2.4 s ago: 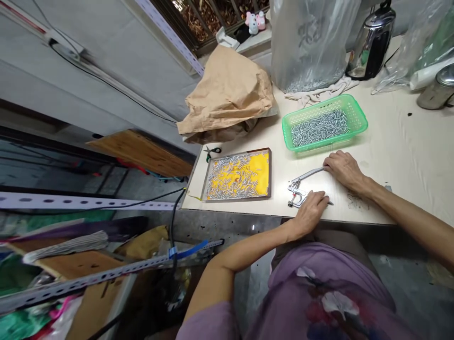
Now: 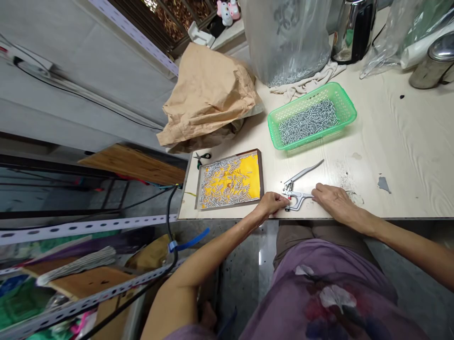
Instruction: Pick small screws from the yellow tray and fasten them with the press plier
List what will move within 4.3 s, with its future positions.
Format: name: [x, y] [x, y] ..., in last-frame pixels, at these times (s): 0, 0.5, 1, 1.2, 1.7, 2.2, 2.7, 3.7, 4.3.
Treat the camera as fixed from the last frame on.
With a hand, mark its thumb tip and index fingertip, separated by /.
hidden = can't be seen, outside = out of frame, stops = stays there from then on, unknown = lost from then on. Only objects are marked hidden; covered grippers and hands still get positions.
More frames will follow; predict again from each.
silver press plier: [298, 188] [298, 188] [299, 190] [299, 190] [300, 190] [297, 193] [297, 194] [297, 196] [308, 195]
left hand: [292, 202]/[286, 207] [293, 203]/[287, 207] [290, 201]/[284, 208] [286, 197]/[285, 201] [287, 189]/[286, 192] [287, 203]/[285, 208] [288, 207]/[285, 208] [286, 206]/[284, 210] [309, 203]/[313, 181]
right hand: [314, 196]/[315, 199] [312, 197]/[305, 169] [314, 193]/[308, 178] [314, 193]/[307, 180] [314, 193]/[309, 181] [315, 182]/[312, 176] [312, 183]/[314, 179] [312, 201]/[309, 185] [315, 203]/[310, 183]

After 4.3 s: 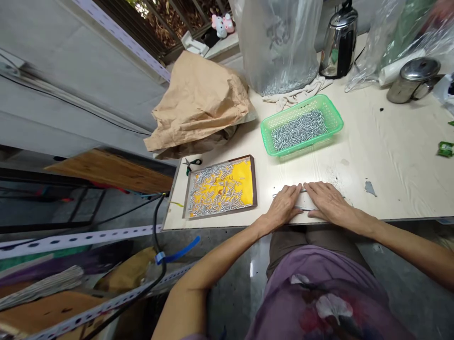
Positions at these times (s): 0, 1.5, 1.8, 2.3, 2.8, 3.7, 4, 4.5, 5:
silver press plier: [301, 200] [291, 191] [286, 191] [286, 193] [290, 192] [291, 193] [291, 194] [292, 196] [299, 195]
left hand: [302, 208]/[305, 186] [320, 211]/[325, 198] [292, 200]/[296, 196] [242, 178]/[246, 181] [278, 201]/[278, 203] [284, 206]/[278, 211] [284, 207]/[279, 211] [280, 204]/[276, 212] [305, 204]/[306, 185]
right hand: [308, 208]/[302, 189] [278, 203]/[275, 204] [267, 160]/[267, 163] [298, 180]/[295, 181] [306, 198]/[306, 203] [305, 203]/[297, 176] [307, 204]/[298, 176] [308, 201]/[305, 184] [310, 206]/[304, 185]

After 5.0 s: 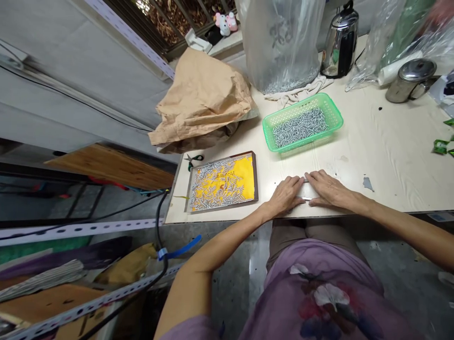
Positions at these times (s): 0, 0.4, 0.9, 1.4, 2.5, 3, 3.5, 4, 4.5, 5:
silver press plier: [299, 191] [305, 193] [297, 186] [293, 188] [290, 188] [294, 189] [293, 187] [294, 188] [293, 191] [299, 189]
left hand: [305, 200]/[306, 181] [307, 196]/[305, 189] [308, 196]/[313, 186] [320, 208]/[320, 197] [239, 175]/[242, 179] [284, 196]/[281, 202] [285, 200]/[282, 205] [283, 201]/[283, 205] [281, 199]/[280, 205] [306, 195]/[309, 178]
right hand: [310, 201]/[304, 181] [311, 193]/[312, 188] [311, 184]/[308, 172] [287, 192]/[288, 192] [305, 193]/[303, 193] [312, 195]/[309, 200] [307, 198]/[306, 194] [308, 198]/[303, 172] [310, 194]/[307, 180] [311, 195]/[307, 179]

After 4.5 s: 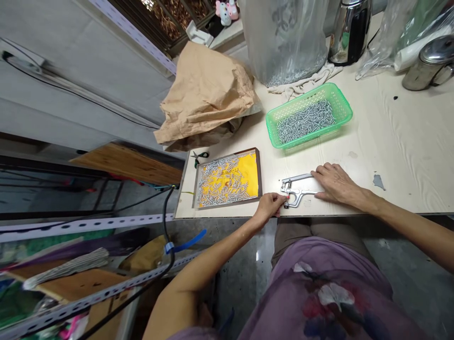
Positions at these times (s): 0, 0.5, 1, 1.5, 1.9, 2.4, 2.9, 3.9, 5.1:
silver press plier: [297, 188] [304, 186] [308, 186] [300, 181] [298, 183] [290, 183] [291, 185] [298, 183] [296, 185]
left hand: [286, 196]/[285, 203] [311, 193]/[315, 175] [315, 188]/[310, 187] [315, 190]/[321, 180] [328, 202]/[328, 190] [326, 202]/[333, 196] [238, 167]/[237, 173] [289, 193]/[284, 199] [291, 198]/[283, 203]
right hand: [315, 192]/[312, 177] [317, 193]/[312, 176] [315, 187]/[318, 185] [317, 176]/[314, 167] [301, 171]/[299, 172] [270, 186]/[271, 190] [295, 135]/[288, 129] [317, 190]/[313, 194] [311, 194]/[305, 167]

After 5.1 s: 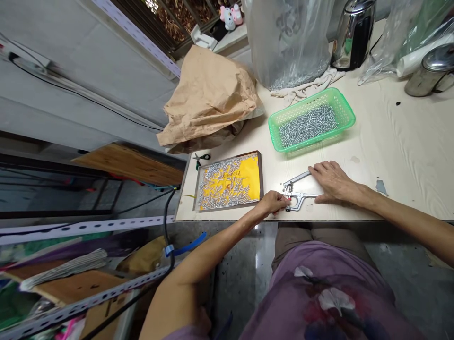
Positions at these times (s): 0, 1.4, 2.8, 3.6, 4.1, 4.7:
silver press plier: [298, 189] [308, 184] [292, 187] [301, 187] stops
small silver screw: [290, 200] hidden [286, 116] hidden hidden hidden
left hand: [293, 202]/[284, 207] [310, 193]/[316, 183] [242, 177]/[247, 179] [285, 194]/[286, 196] [283, 197]/[286, 199] [293, 199]/[289, 202]
right hand: [313, 198]/[307, 171] [322, 195]/[319, 178] [286, 119]/[285, 118] [316, 196]/[315, 199] [319, 196]/[316, 198] [321, 197]/[315, 198]

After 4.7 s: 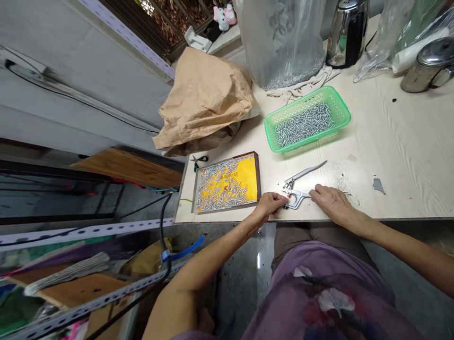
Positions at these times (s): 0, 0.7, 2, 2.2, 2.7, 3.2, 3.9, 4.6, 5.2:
silver press plier: [299, 187] [299, 189] [300, 191] [302, 192] [308, 190] [295, 189] [291, 192] [283, 188] [293, 188]
left hand: [290, 200]/[287, 203] [293, 201]/[286, 205] [311, 199]/[308, 178] [311, 199]/[308, 178] [309, 192]/[308, 186] [323, 207]/[323, 194] [322, 207]/[324, 195] [253, 163]/[257, 165] [286, 195]/[282, 195]
right hand: [318, 197]/[312, 199] [312, 201]/[305, 170] [319, 194]/[304, 175] [320, 195]/[310, 178] [315, 189]/[315, 185] [313, 165]/[313, 167] [260, 174]/[260, 177] [308, 188]/[302, 189] [316, 196]/[309, 195]

